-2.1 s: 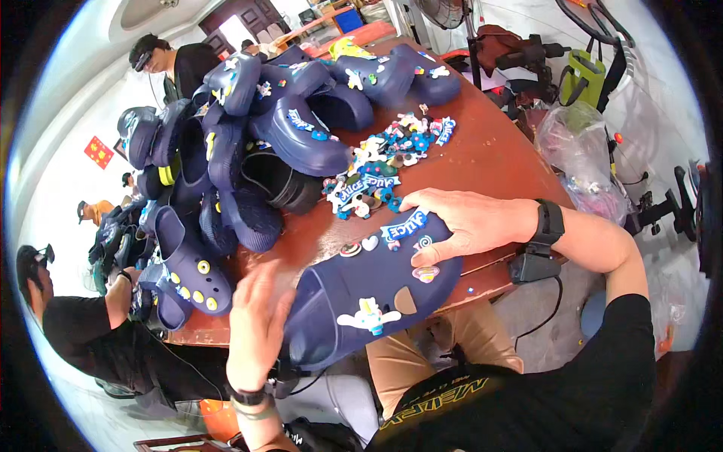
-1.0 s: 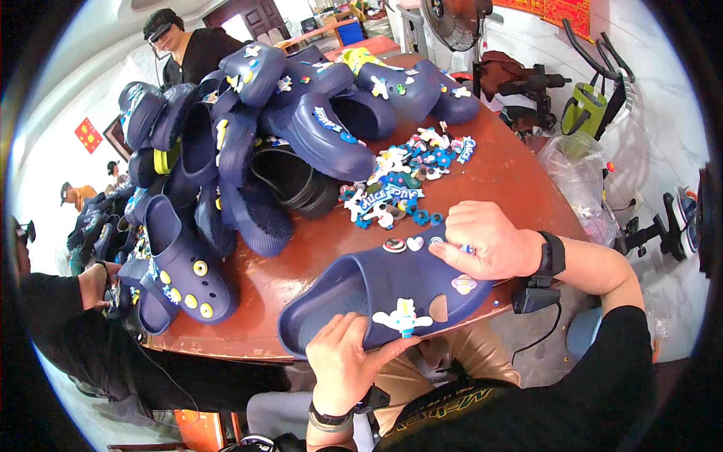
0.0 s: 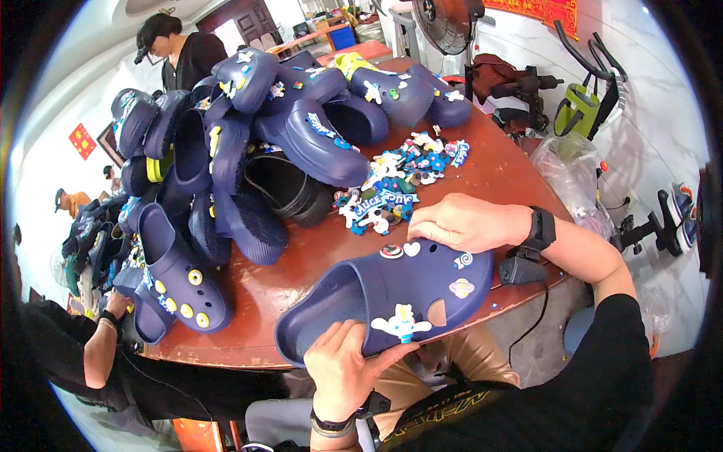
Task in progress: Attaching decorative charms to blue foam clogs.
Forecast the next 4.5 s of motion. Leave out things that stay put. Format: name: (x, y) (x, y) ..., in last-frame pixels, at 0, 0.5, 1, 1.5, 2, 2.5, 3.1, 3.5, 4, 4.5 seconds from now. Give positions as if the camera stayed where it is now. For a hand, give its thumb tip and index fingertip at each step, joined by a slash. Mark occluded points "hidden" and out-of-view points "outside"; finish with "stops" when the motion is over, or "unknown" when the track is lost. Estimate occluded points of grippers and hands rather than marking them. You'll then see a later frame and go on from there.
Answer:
navy blue foam clog: (384, 295) (383, 300) (382, 298) (384, 298) (384, 299) (380, 300) (381, 300) (374, 276) stops
round red and white charm: (391, 251) (391, 251) (391, 251) (391, 251) (391, 251) (390, 248) (400, 232) hidden hidden hidden
left hand: (410, 345)/(365, 347) (409, 348)/(364, 343) (412, 345)/(362, 346) (411, 343)/(362, 344) (410, 343)/(362, 344) (408, 343)/(364, 341) (402, 342)/(362, 334) (396, 320)/(353, 324) (389, 324)/(354, 316) (392, 326)/(355, 320)
right hand: (416, 235)/(410, 237) (404, 262)/(400, 254) (399, 245)/(398, 250) (393, 247)/(398, 246) (403, 254)/(394, 252) (387, 267)/(378, 254) (387, 236)/(393, 224) (398, 200)/(398, 195) (431, 245)/(398, 228) (423, 236)/(405, 216)

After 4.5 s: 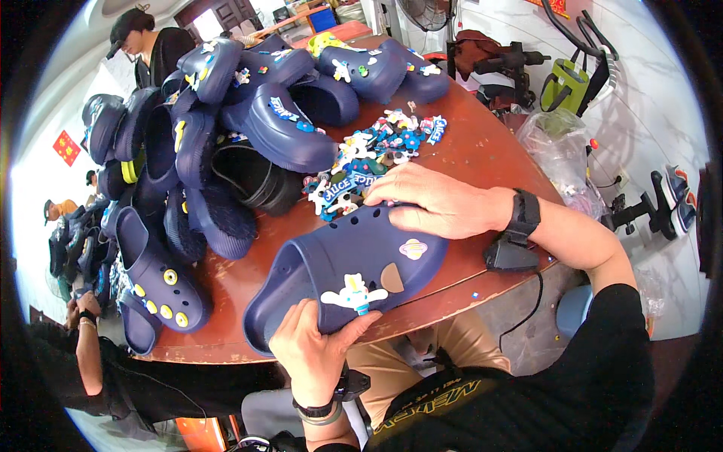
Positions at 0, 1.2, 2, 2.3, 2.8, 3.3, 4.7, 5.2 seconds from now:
navy blue foam clog: (348, 269) (344, 266) (339, 262) (341, 260) (337, 260) (341, 257) (336, 259) (296, 281)
pink planet charm: (413, 249) (420, 164) (421, 175) (421, 175) (421, 175) (421, 175) (421, 175) hidden
white long-eared character charm: (355, 295) (355, 295) (355, 295) (355, 295) (348, 294) (350, 297) (388, 296) (429, 178)
left hand: (366, 317)/(327, 312) (359, 316)/(325, 304) (367, 308)/(320, 323) (368, 310)/(322, 324) (365, 308)/(323, 318) (367, 316)/(325, 316) (364, 309)/(318, 320) (306, 334)/(271, 340)
right hand: (394, 221)/(373, 199) (402, 173)/(399, 165) (387, 294)/(366, 260) (378, 308)/(382, 284) (377, 317)/(343, 278) (363, 316)/(336, 281) (394, 301)/(386, 300) (424, 202)/(415, 172)

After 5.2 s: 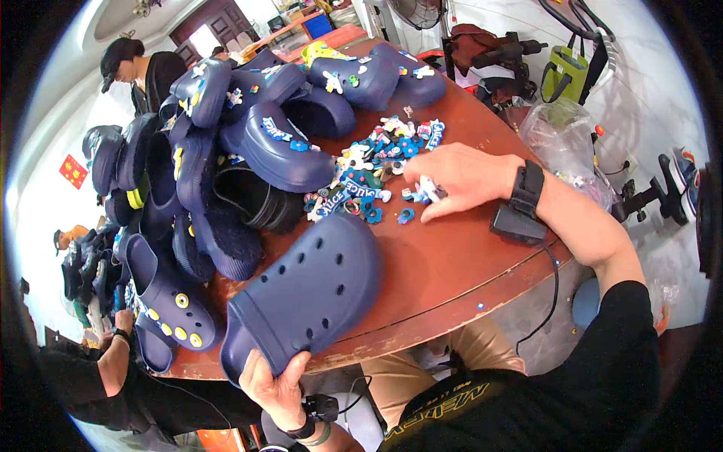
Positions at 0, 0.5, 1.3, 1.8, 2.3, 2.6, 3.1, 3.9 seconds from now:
navy blue foam clog: (303, 298) (371, 287) (370, 292) (369, 295) (368, 294) (368, 293) (370, 291) (371, 285)
white long-eared character charm: (429, 189) (443, 169) stops
blue Alice banner charm: (435, 134) (433, 140) (399, 226) (387, 240) (383, 244) (382, 244) (387, 247) (382, 249)
left hand: (314, 349)/(281, 356) (379, 344)/(324, 342) (377, 346)/(325, 349) (377, 342)/(326, 348) (378, 339)/(330, 347) (379, 338)/(329, 343) (378, 342)/(325, 343) (368, 344)/(316, 343)
right hand: (427, 212)/(416, 182) (444, 144)/(428, 129) (419, 222)/(410, 216) (413, 252)/(398, 245) (412, 258)/(392, 249) (415, 259)/(392, 252) (398, 257)/(387, 250) (448, 159)/(447, 152)

